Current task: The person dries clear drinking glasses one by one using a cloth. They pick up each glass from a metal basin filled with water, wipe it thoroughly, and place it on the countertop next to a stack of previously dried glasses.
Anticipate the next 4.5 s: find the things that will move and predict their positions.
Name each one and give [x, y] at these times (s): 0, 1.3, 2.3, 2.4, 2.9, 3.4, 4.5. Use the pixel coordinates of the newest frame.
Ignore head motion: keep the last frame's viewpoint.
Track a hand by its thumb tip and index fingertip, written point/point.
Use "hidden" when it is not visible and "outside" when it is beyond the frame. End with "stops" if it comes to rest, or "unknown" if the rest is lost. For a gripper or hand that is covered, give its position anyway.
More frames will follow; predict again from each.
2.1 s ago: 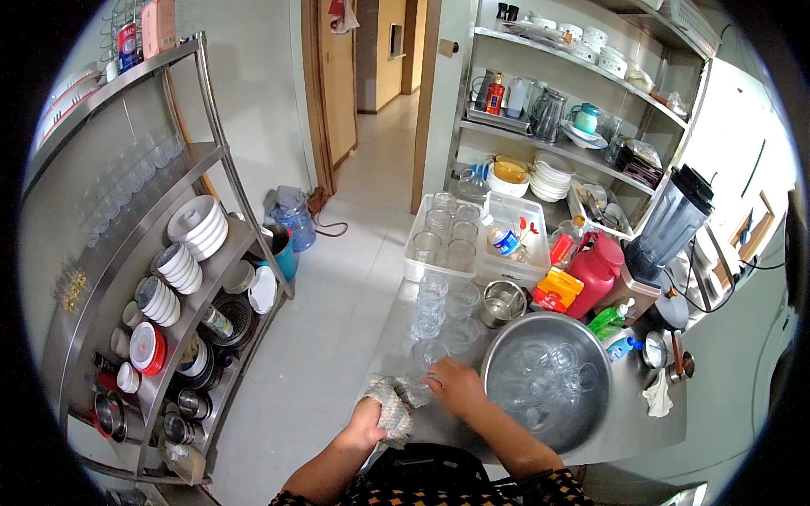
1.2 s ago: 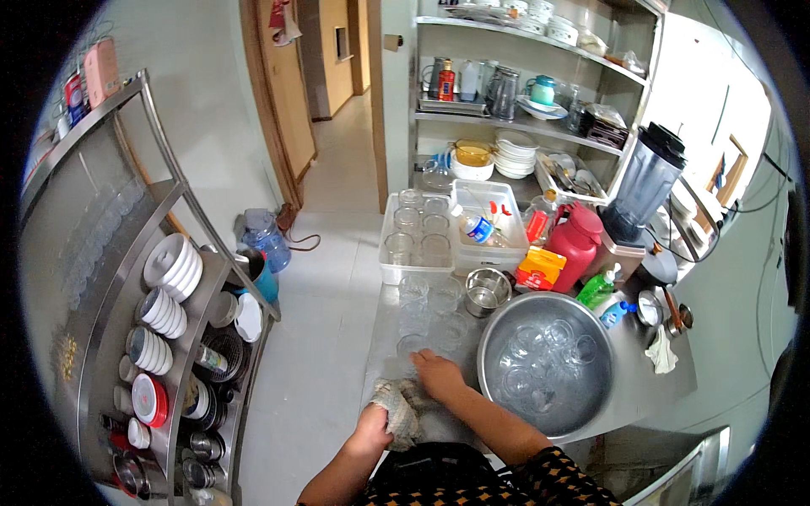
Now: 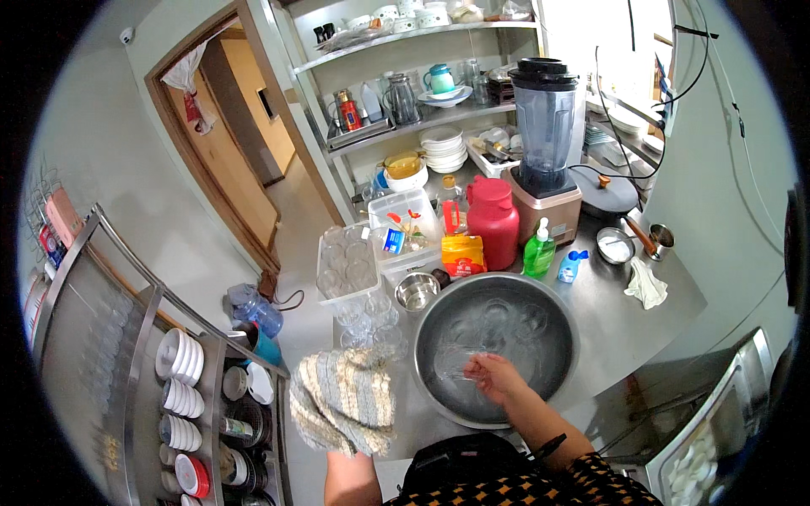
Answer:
striped knitted cloth: [343, 400] [430, 373] [440, 380] [440, 382] [434, 404] [423, 381] [438, 393]
clear drinking glass: [456, 364] [453, 369] [453, 383] [453, 383] [448, 385] [455, 364] [457, 379]
left hand: [327, 375]/[346, 354] [451, 366]/[440, 343] [454, 385]/[456, 359] [453, 387]/[456, 362] [461, 392]/[466, 377] [444, 370]/[440, 352] [443, 376]/[450, 367]
right hand: [478, 354]/[472, 361] [467, 368]/[460, 370] [459, 390]/[468, 390] [460, 393]/[471, 392] [468, 391]/[468, 389] [450, 381]/[472, 336] [456, 399]/[461, 344]

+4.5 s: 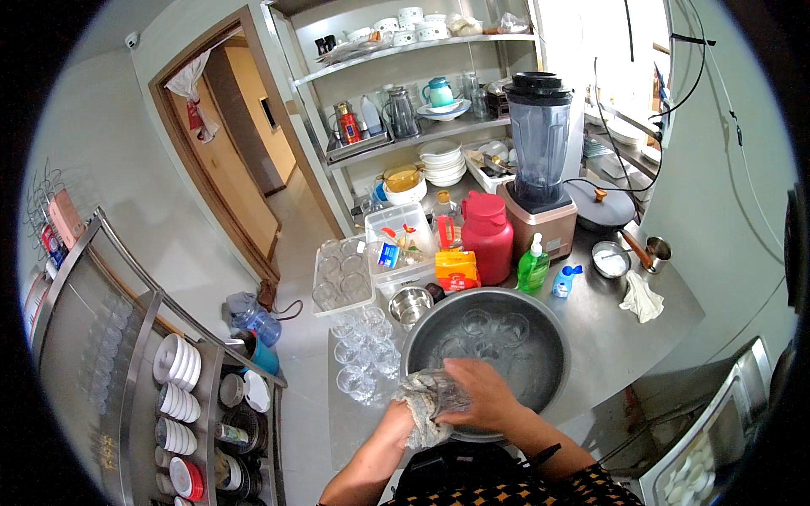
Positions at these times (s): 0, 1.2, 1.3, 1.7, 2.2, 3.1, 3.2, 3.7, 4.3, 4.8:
striped knitted cloth: [428, 406] [434, 415] [430, 406] [430, 401] [431, 393] [438, 414] [436, 402] [445, 408] [444, 407] [443, 386]
clear drinking glass: [445, 392] [449, 391] [453, 388] [459, 387] [468, 389] [468, 394] [467, 393] [473, 391] [471, 390] [465, 392]
left hand: [433, 389]/[440, 380] [446, 391]/[458, 385] [447, 389]/[450, 380] [439, 381]/[445, 374] [447, 387]/[443, 378] [439, 384]/[454, 375] [445, 386]/[448, 376] [453, 389]/[458, 381] [450, 389]/[453, 376] [441, 390]/[446, 377]
right hand: [444, 412]/[450, 358] [450, 414]/[467, 360] [453, 411]/[466, 360] [466, 406]/[469, 358] [474, 391]/[471, 357] [471, 400]/[464, 364] [469, 386]/[463, 361] [472, 396]/[467, 367] [465, 403]/[463, 364] [462, 379]/[449, 384]

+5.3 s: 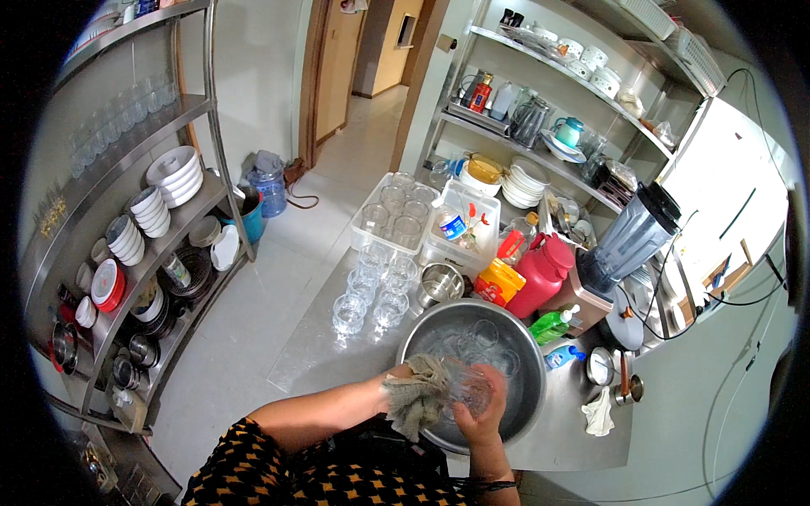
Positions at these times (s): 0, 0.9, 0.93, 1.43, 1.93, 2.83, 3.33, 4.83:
striped knitted cloth: [415, 396] [423, 390] [423, 388] [393, 372] [358, 382] [318, 374] [315, 373] [376, 349]
clear drinking glass: [464, 387] [458, 392] [455, 392] [444, 371] [374, 374] [387, 333] [384, 330] hidden
left hand: [440, 377]/[454, 373] [441, 383]/[447, 376] [438, 378]/[446, 373] [396, 348]/[417, 356] [359, 357]/[384, 366] [324, 355]/[333, 358] [318, 350]/[331, 355] [402, 335]/[405, 314]
right hand: [457, 401]/[483, 369] [441, 404]/[471, 373] [439, 405]/[468, 375] [435, 393]/[474, 362] [377, 399]/[388, 370] [378, 353]/[391, 353] [374, 352]/[387, 352] [486, 367]/[482, 369]

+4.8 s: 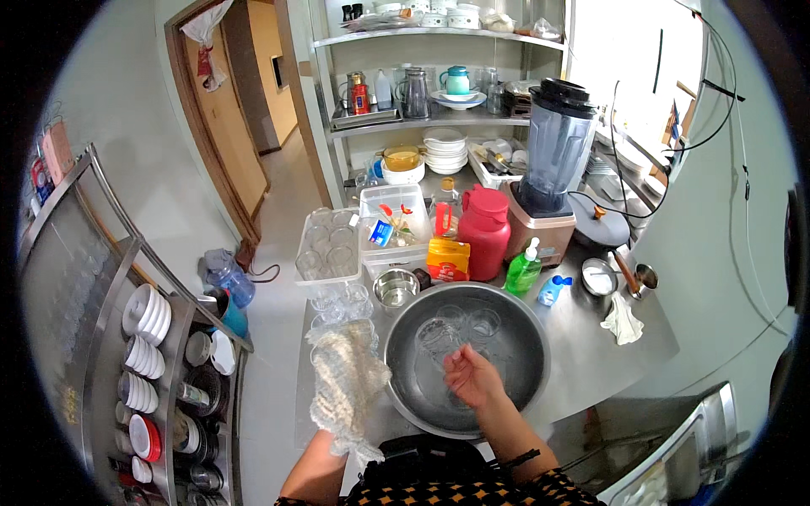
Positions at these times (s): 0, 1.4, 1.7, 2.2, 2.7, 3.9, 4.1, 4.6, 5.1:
striped knitted cloth: [347, 385] [403, 371] [409, 388] [408, 381] [412, 389] [418, 388] [406, 384] [409, 388] [401, 389]
clear drinking glass: [439, 340] [432, 363] [427, 373] [429, 369] [432, 373] [438, 375] [438, 365] stops
left hand: [360, 362]/[357, 342] [428, 370]/[423, 344] [405, 358]/[420, 358] [434, 398]/[428, 362] [426, 391]/[430, 369] [407, 364]/[424, 359] [411, 372]/[418, 361] [406, 367]/[421, 364] [398, 362]/[421, 357]
right hand: [469, 346]/[465, 350] [444, 376]/[440, 377] [442, 386]/[438, 385] [444, 377]/[443, 383] [441, 393]/[444, 395] [454, 380]/[451, 389] [453, 374]/[449, 380] [447, 384]/[444, 389] [420, 398]/[455, 341]

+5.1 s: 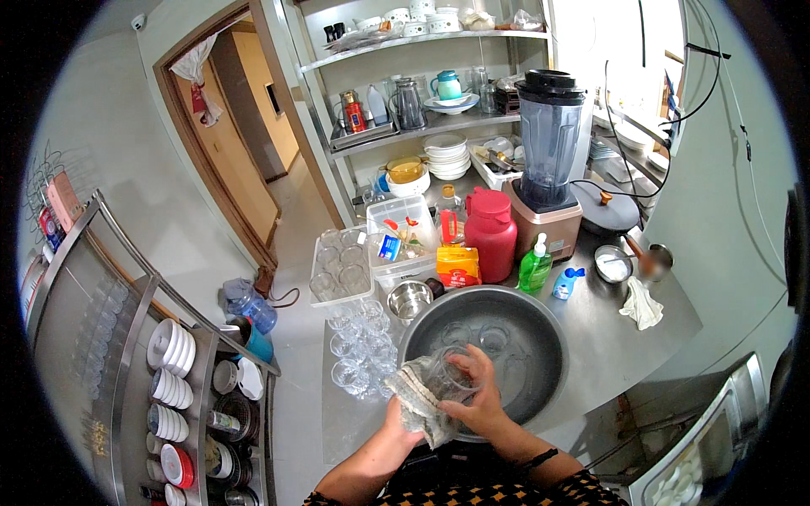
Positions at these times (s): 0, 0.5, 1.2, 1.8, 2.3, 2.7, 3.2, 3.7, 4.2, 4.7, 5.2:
striped knitted cloth: [420, 398] [426, 403] [416, 379] [414, 385] [432, 411] [408, 381] [415, 386] [427, 399] [437, 393] [412, 399] [406, 426]
clear drinking glass: [452, 373] [443, 386] [450, 392] [447, 386] [444, 389] [443, 397] [448, 398] [459, 378] [458, 380] [456, 381] [417, 402]
left hand: [415, 372]/[438, 366] [437, 386]/[443, 373] [433, 390]/[430, 370] [431, 381]/[429, 373] [437, 385]/[440, 377] [430, 386]/[424, 373] [432, 389]/[429, 376] [456, 409]/[456, 374] [450, 392]/[450, 371] [390, 367]/[412, 363] [404, 402]/[432, 397]
right hand: [438, 406]/[468, 347] [452, 412]/[441, 374] [448, 414]/[448, 371] [453, 403]/[456, 362] [453, 409]/[456, 358] [457, 389]/[451, 365] [461, 387]/[451, 370] [480, 365]/[474, 349] [461, 395]/[472, 353] [462, 400]/[481, 362] [433, 422]/[447, 374]

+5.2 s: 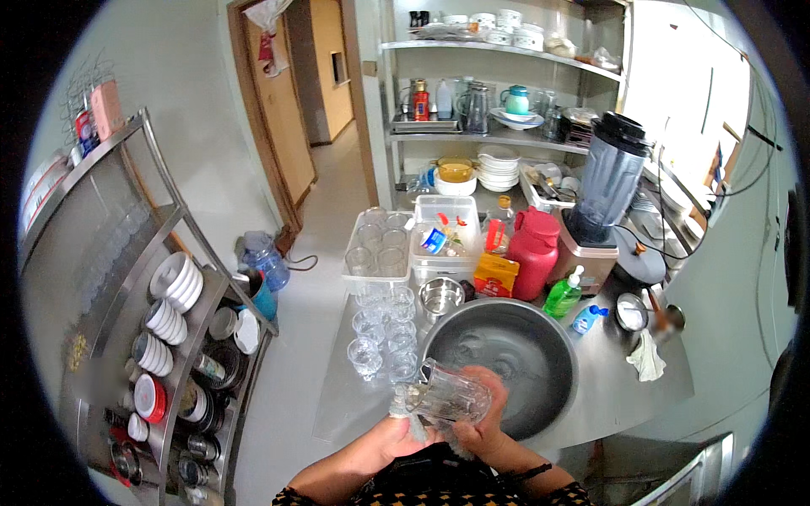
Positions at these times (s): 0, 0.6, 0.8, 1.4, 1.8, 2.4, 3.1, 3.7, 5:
striped knitted cloth: [418, 416] [359, 436] [359, 437] [314, 420] [315, 416] [334, 427] [389, 411] [420, 383] [429, 374]
clear drinking glass: [449, 395] [364, 414] [362, 419] [358, 387] [360, 386] [355, 381] stops
clear drinking glass: [471, 347] [471, 347] [471, 347] [471, 347] [471, 347] [473, 344] [478, 343] [490, 349] [489, 354]
left hand: [423, 393]/[450, 394] [356, 418]/[376, 414] [346, 412]/[366, 412] [293, 405]/[314, 404] [292, 399]/[311, 398] [301, 410]/[336, 408] [408, 421]/[410, 392] [443, 384]/[445, 349] [455, 390]/[451, 357]
right hand: [451, 417]/[478, 374] [387, 437]/[376, 408] [383, 437]/[378, 419] [374, 403]/[378, 395] [369, 402]/[374, 390] [457, 361]/[467, 355] [507, 347]/[497, 351] [520, 360]/[512, 360] [511, 364]/[499, 364]

